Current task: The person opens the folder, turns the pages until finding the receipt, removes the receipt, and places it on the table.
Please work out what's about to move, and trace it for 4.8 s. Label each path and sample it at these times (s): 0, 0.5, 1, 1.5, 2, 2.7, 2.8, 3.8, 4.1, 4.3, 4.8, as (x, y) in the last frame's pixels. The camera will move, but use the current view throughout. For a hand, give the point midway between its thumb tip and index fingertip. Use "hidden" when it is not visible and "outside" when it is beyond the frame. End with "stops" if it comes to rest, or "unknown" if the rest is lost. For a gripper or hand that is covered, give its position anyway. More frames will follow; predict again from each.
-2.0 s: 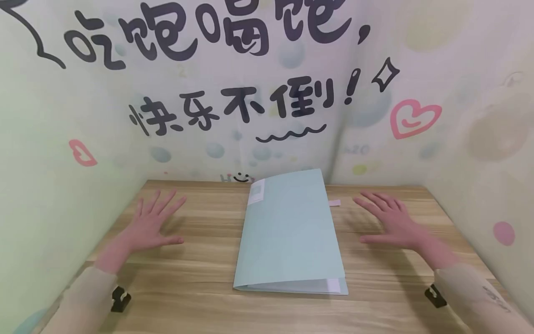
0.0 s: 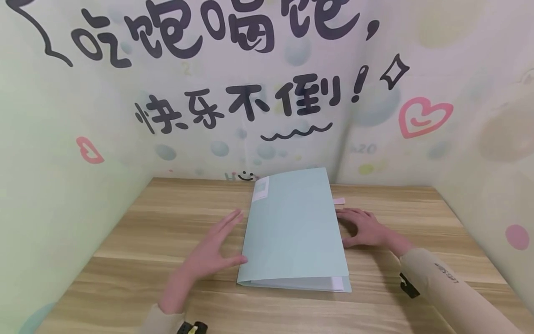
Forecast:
light blue folder: (294, 230) (294, 230) (293, 226) (291, 223) (279, 220) (254, 228) (251, 229) stops
left hand: (246, 236) (270, 245) (281, 255) (272, 256) (254, 252) (228, 237) (223, 229) (162, 218) (151, 224) (149, 231) (152, 246)

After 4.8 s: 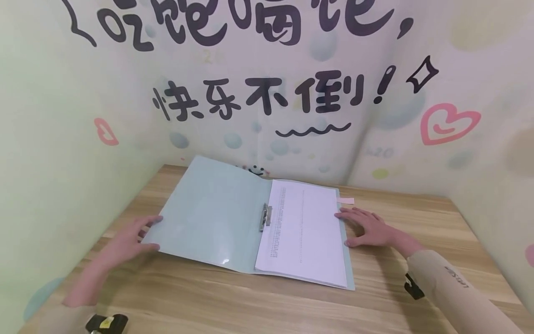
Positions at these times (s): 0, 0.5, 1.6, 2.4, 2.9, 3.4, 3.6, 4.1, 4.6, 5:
left hand: (161, 233) (165, 240) (184, 242) (188, 244) stops

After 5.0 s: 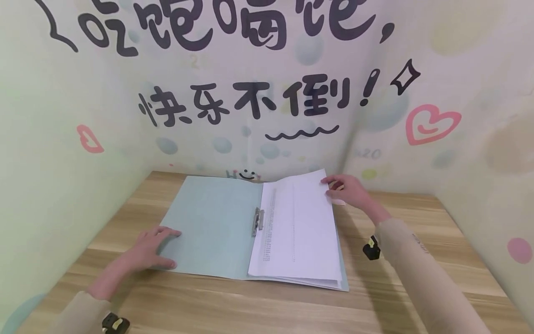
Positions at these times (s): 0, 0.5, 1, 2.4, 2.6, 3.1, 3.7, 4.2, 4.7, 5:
white sheet with narrow printed table: (296, 227) (295, 221) (286, 217) (229, 220) (226, 221) (222, 226) stops
left hand: (178, 250) (178, 250) (178, 250) (177, 249) (176, 249) (177, 249) (177, 249) (177, 246) (197, 248) (198, 250)
right hand: (324, 188) (320, 173) (300, 159) (227, 169) (224, 173) (217, 189) (214, 199) (216, 208) stops

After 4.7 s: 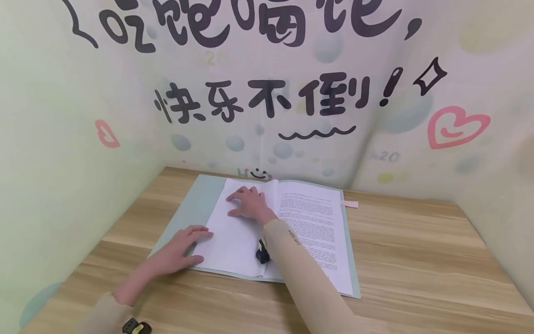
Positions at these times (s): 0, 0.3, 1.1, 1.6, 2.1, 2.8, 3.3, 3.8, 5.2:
right hand: (227, 207) (227, 207) (229, 208) (230, 208) (241, 197) (285, 179) (314, 183) (329, 187) (337, 208)

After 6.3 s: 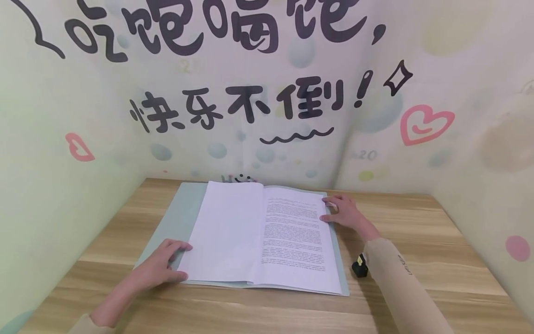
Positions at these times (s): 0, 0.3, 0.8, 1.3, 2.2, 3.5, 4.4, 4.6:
white sheet with dense paragraphs: (295, 237) (295, 236) (295, 236) (295, 236) (298, 234) (292, 224) (274, 224) (267, 223)
right hand: (321, 208) (320, 209) (320, 208) (321, 203) (324, 202) (310, 173) (274, 158) (267, 157)

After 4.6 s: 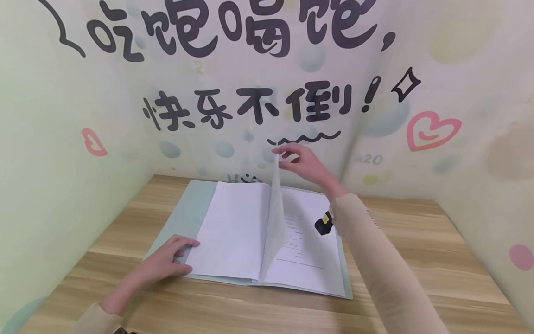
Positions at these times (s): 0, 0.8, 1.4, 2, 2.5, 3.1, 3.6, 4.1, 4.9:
white sheet with dense paragraphs: (274, 222) (246, 225) (231, 228) (227, 229) stops
right hand: (275, 158) (241, 163) (227, 174) (218, 189) (218, 200) (216, 210) (218, 215) stops

